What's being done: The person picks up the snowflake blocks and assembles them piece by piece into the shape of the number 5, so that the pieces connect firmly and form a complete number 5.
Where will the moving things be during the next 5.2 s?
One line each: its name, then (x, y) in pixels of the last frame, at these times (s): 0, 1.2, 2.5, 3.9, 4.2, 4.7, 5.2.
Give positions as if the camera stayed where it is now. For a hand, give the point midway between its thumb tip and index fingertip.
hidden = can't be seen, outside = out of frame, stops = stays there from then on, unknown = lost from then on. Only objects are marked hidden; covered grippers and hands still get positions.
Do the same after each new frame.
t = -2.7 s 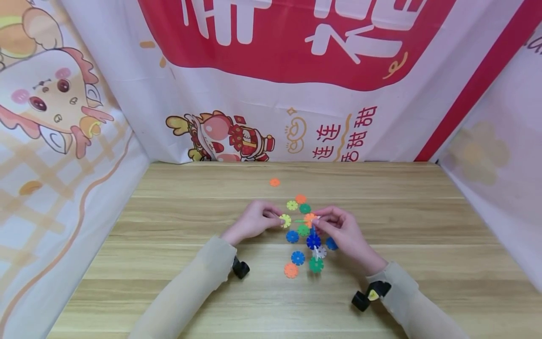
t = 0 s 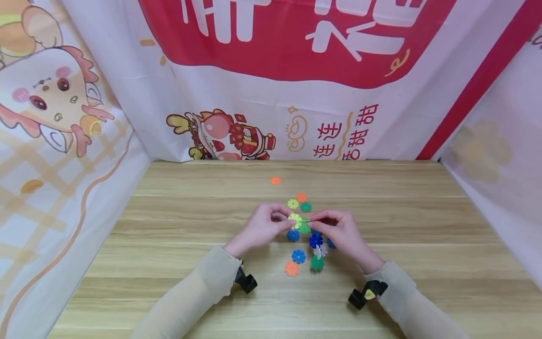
orange snowflake block: (276, 181) (276, 181) (276, 186) (288, 220) stops
left hand: (291, 220) (273, 175) (272, 187) (285, 222) stops

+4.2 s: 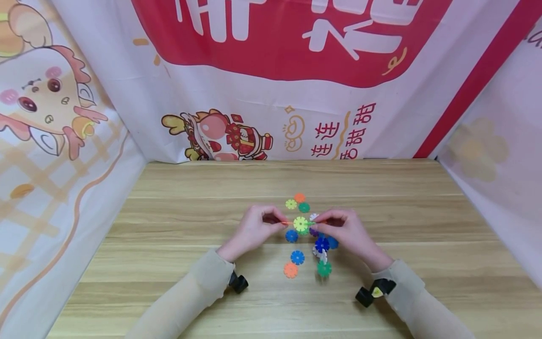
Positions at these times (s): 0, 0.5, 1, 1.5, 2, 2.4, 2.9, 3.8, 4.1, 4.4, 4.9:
multicolored snowflake block assembly: (322, 243) (319, 244) (320, 245) (321, 246) (323, 247) (323, 247) (323, 248) (335, 241) stops
yellow snowflake block: (301, 224) (298, 225) (299, 224) (301, 226) (302, 227) (302, 227) (301, 228) (315, 219) stops
orange snowflake block: (285, 223) (287, 224) (288, 224) (290, 225) (291, 227) (291, 227) (291, 228) (303, 218) stops
left hand: (283, 224) (285, 225) (286, 225) (287, 227) (288, 228) (289, 229) (291, 230) (288, 198) (288, 202) (289, 202) (290, 208)
right hand: (309, 223) (306, 224) (299, 224) (297, 227) (298, 229) (299, 229) (297, 230) (312, 221) stops

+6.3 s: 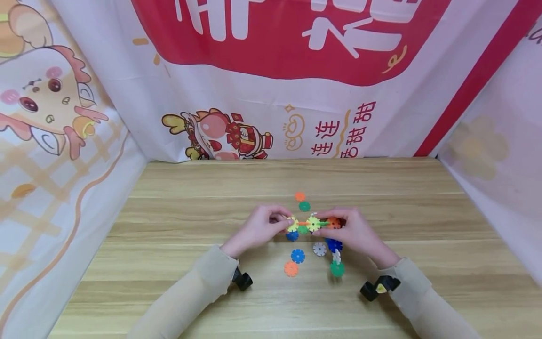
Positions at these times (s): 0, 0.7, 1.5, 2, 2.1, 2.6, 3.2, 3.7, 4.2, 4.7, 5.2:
multicolored snowflake block assembly: (335, 243) (334, 243) (320, 213) (313, 203) (310, 203) (306, 197) (300, 197) (299, 194) (283, 182) (284, 176) (287, 175)
yellow snowflake block: (313, 224) (312, 224) (306, 219) (301, 213) (299, 215) (296, 209) (290, 208) (288, 205) (272, 194) (274, 189) (277, 188)
orange snowflake block: (302, 223) (302, 225) (300, 228) (297, 223) (296, 224) (293, 219) (287, 218) (285, 215) (272, 201) (274, 198) (276, 197)
yellow snowflake block: (292, 224) (293, 227) (296, 236) (294, 231) (294, 235) (291, 229) (285, 228) (283, 225) (272, 210) (274, 207) (277, 205)
left hand: (289, 220) (291, 224) (291, 230) (289, 225) (291, 227) (288, 224) (287, 228) (283, 226) (272, 210) (274, 206) (277, 205)
right hand: (309, 225) (309, 226) (313, 208) (323, 210) (321, 209) (319, 201) (314, 199) (313, 192) (317, 183) (297, 195) (299, 200)

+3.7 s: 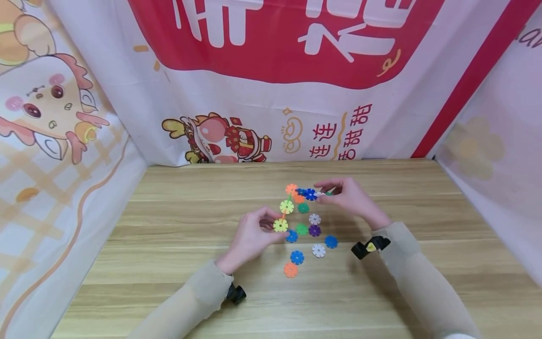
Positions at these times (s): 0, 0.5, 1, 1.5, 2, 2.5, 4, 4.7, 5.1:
multicolored snowflake block assembly: (296, 195) (281, 184) (282, 178) (284, 177) (288, 179) (289, 182) (291, 190) (284, 184) (284, 183)
yellow snowflake block: (286, 206) (271, 195) (272, 191) (275, 190) (277, 192) (279, 195) (281, 201) (275, 195) (274, 194)
orange snowflake block: (283, 217) (271, 203) (272, 199) (274, 198) (277, 201) (279, 204) (280, 209) (274, 203) (273, 202)
yellow snowflake block: (280, 225) (270, 211) (271, 209) (274, 206) (276, 210) (278, 212) (278, 217) (272, 211) (272, 210)
orange snowflake block: (299, 199) (299, 199) (299, 199) (300, 203) (299, 208) (294, 214) (289, 216) (284, 210) (283, 209)
left hand: (281, 227) (270, 211) (272, 207) (275, 207) (277, 210) (278, 213) (279, 218) (274, 211) (274, 210)
right hand: (311, 193) (314, 185) (295, 196) (297, 202) (297, 208) (294, 212) (287, 216) (309, 216) (312, 219)

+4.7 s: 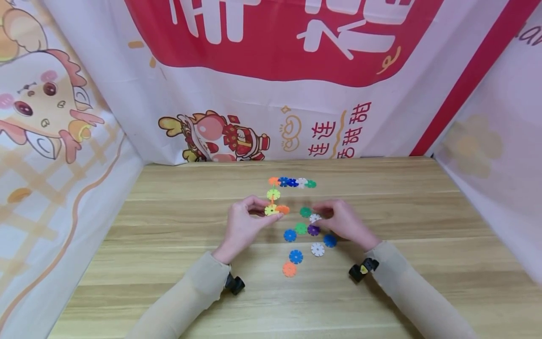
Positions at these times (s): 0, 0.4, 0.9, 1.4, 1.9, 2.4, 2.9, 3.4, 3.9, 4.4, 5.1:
multicolored snowflake block assembly: (283, 184) (283, 183) (282, 183) (283, 182) (284, 183) (288, 188) (288, 187) (292, 186) (289, 189) (274, 195) (264, 199)
yellow snowflake block: (274, 195) (273, 194) (273, 194) (274, 194) (275, 195) (277, 199) (278, 199) (280, 198) (281, 202) (279, 209) (275, 218)
orange snowflake block: (273, 202) (272, 201) (272, 202) (273, 202) (274, 204) (276, 207) (277, 208) (278, 207) (279, 212) (280, 219) (282, 226)
yellow snowflake block: (271, 211) (271, 210) (271, 210) (272, 210) (273, 212) (275, 216) (276, 217) (277, 216) (278, 221) (287, 228) (290, 227)
orange snowflake block: (283, 210) (282, 209) (282, 210) (283, 210) (285, 211) (286, 216) (287, 216) (287, 216) (289, 221) (293, 223) (293, 222)
white snowflake block: (315, 218) (315, 217) (316, 216) (307, 213) (298, 213) (298, 218) (298, 218) (297, 217) (298, 219) (301, 218) (299, 215)
left hand: (272, 211) (272, 210) (272, 210) (273, 210) (274, 212) (277, 216) (278, 216) (279, 216) (279, 214) (287, 218) (289, 213)
right hand: (308, 215) (311, 218) (309, 216) (303, 211) (296, 209) stops

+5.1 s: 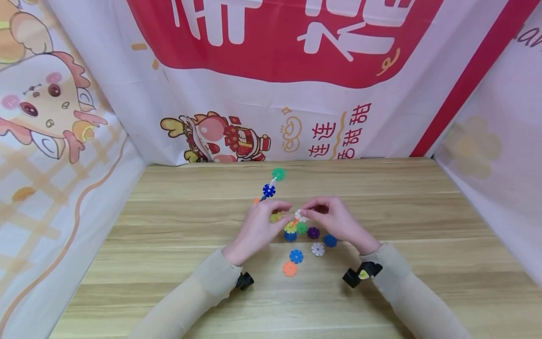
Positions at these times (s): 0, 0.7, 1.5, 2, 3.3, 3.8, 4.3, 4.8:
multicolored snowflake block assembly: (265, 199) (276, 233) (273, 237) (264, 224) (268, 234) stops
yellow snowflake block: (276, 218) (275, 234) (278, 233) (272, 230) (269, 235) (269, 241) stops
orange snowflake block: (282, 225) (284, 233) (286, 226) (279, 225) (276, 232) (277, 238) stops
yellow snowflake block: (290, 227) (294, 234) (294, 219) (289, 222) (286, 233) (287, 238) stops
orange snowflake block: (294, 221) (295, 224) (289, 213) (287, 212) (286, 222) (288, 227) stops
white snowflake block: (300, 215) (296, 217) (284, 203) (287, 201) (289, 211) (292, 217) stops
left hand: (290, 213) (290, 218) (279, 206) (282, 202) (285, 212) (287, 216) stops

